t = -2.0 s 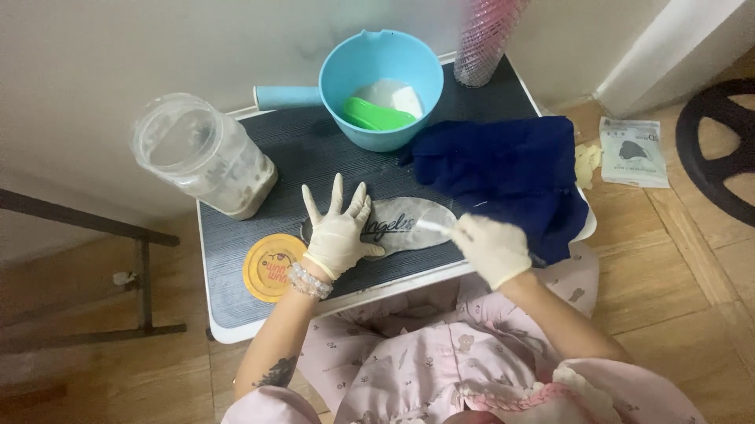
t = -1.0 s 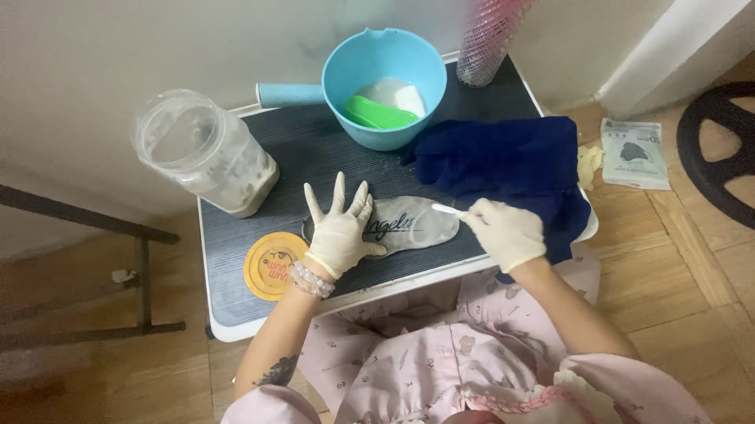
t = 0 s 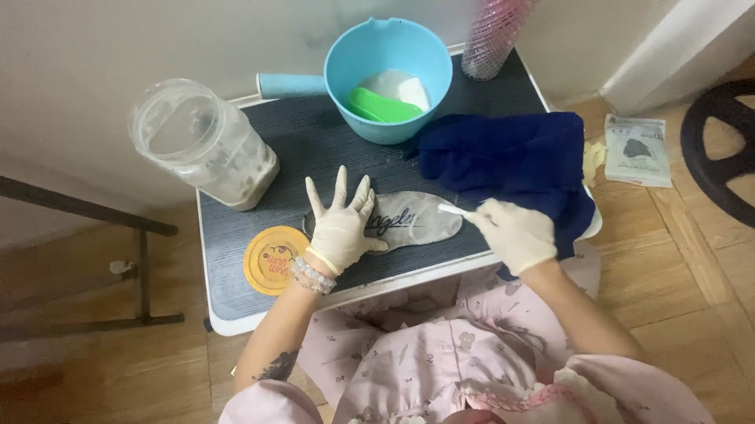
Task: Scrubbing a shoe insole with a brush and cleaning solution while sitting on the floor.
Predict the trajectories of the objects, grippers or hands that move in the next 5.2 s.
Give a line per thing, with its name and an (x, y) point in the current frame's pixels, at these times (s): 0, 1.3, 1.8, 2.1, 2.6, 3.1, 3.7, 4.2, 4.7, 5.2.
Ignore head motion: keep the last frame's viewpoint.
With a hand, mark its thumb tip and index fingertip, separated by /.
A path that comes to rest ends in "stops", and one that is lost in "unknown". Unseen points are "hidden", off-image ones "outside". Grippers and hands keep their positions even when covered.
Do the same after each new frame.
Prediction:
white toothbrush: (461, 212) (434, 237) (440, 217) (460, 221) (467, 223) (469, 218) (460, 247) (470, 247) (469, 230) (453, 207)
right hand: (474, 216)/(485, 220) (440, 234)/(451, 240) (451, 218)/(464, 226) (475, 224)/(486, 232) (479, 229)/(488, 234) (485, 222)/(491, 227) (470, 252)/(482, 254) (485, 254)/(495, 255) (478, 235)/(489, 239) (465, 209)/(474, 216)

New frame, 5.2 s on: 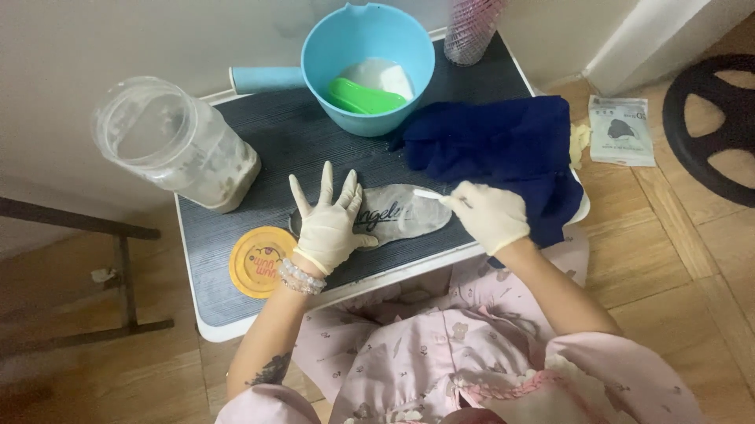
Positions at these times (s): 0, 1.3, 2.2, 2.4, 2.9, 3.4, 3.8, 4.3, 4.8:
white toothbrush: (436, 197) (422, 194) (418, 199) (398, 194) (395, 207) (399, 237) (405, 233) (402, 236) (402, 240)
right hand: (448, 198)/(457, 204) (432, 194)/(444, 199) (430, 196)/(442, 201) (408, 193)/(421, 199) (405, 203)/(420, 211) (409, 235)/(421, 238) (413, 231)/(427, 237) (412, 235)/(426, 242) (414, 239)/(428, 247)

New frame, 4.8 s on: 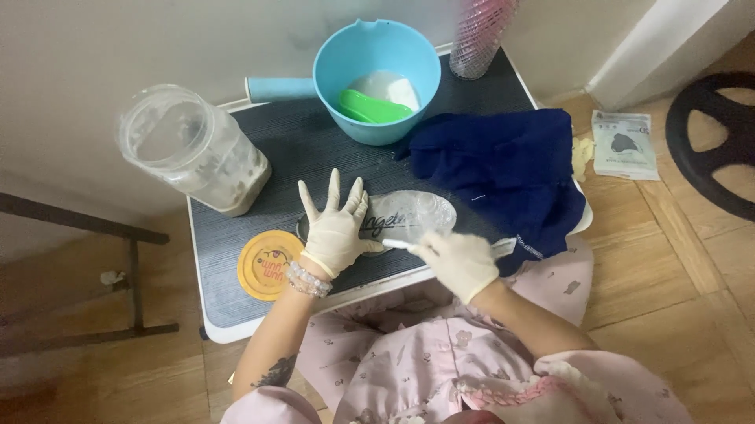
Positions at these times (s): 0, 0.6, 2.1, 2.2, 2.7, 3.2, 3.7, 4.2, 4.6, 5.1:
white toothbrush: (406, 246) (405, 255) (428, 241) (440, 232) (430, 229) (417, 234) (412, 241) (432, 238) (451, 232) (462, 223)
right hand: (417, 246)/(431, 254) (415, 258)/(426, 263) (437, 244)/(452, 253) (448, 235)/(463, 243) (437, 230)/(452, 238) (420, 233)/(433, 237) (423, 237)/(434, 239) (442, 234)/(453, 242) (465, 232)/(474, 242) (475, 224)/(483, 231)

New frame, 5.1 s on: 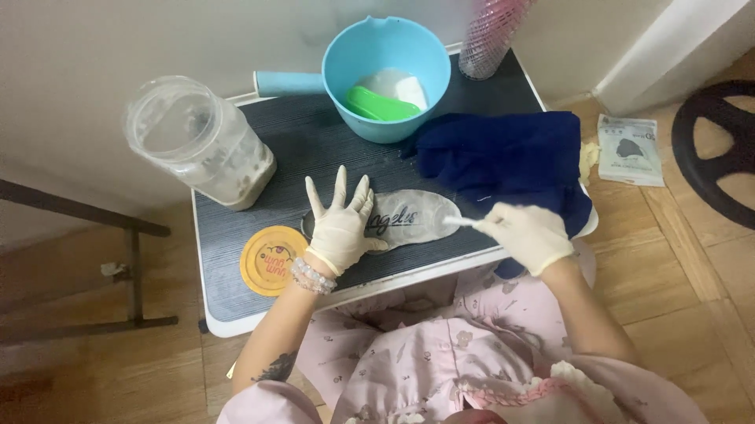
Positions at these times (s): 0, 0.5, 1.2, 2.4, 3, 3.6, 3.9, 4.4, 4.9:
white toothbrush: (467, 223) (465, 210) (451, 227) (462, 199) (455, 201) (456, 212) (469, 202) (463, 202) (461, 204)
right hand: (480, 223)/(488, 230) (476, 213)/(486, 220) (465, 228)/(473, 235) (474, 202)/(483, 209) (467, 205)/(475, 212) (466, 213)/(473, 221) (479, 206)/(489, 213) (474, 204)/(485, 211) (473, 208)/(482, 216)

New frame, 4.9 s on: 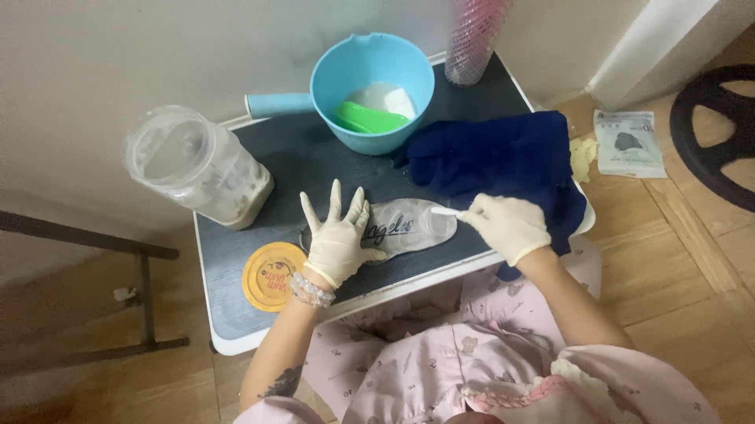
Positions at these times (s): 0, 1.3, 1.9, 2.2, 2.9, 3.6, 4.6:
white toothbrush: (454, 212) (460, 219) (449, 214) (463, 229) (448, 214) (457, 236) (458, 236)
right hand: (465, 215)/(476, 222) (471, 220)/(480, 227) (458, 217)/(469, 222) (476, 228)/(485, 234) (457, 215)/(468, 219) (471, 240)/(480, 246) (471, 240)/(482, 245)

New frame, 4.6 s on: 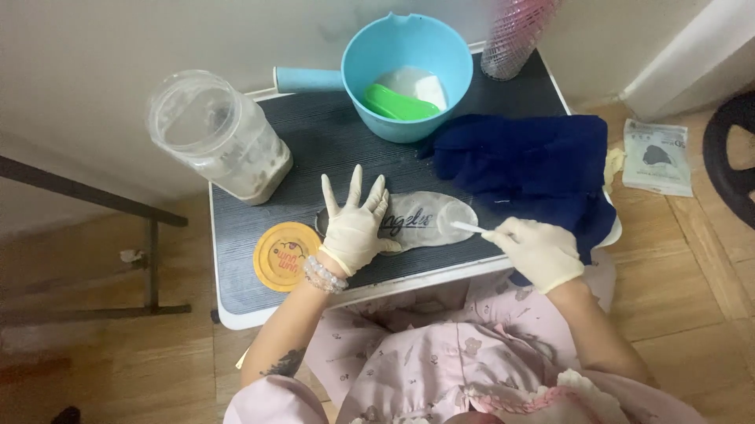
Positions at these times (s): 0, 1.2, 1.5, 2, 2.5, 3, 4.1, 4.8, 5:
white toothbrush: (475, 230) (473, 217) (476, 230) (479, 223) (479, 223) (479, 216) (469, 225) (477, 236) (481, 214)
right hand: (490, 235)/(498, 241) (482, 223)/(495, 229) (487, 235)/(499, 242) (490, 228)/(503, 233) (490, 228)/(502, 235) (489, 222)/(501, 227) (478, 229)/(488, 237) (490, 243)/(499, 247) (493, 219)/(505, 226)

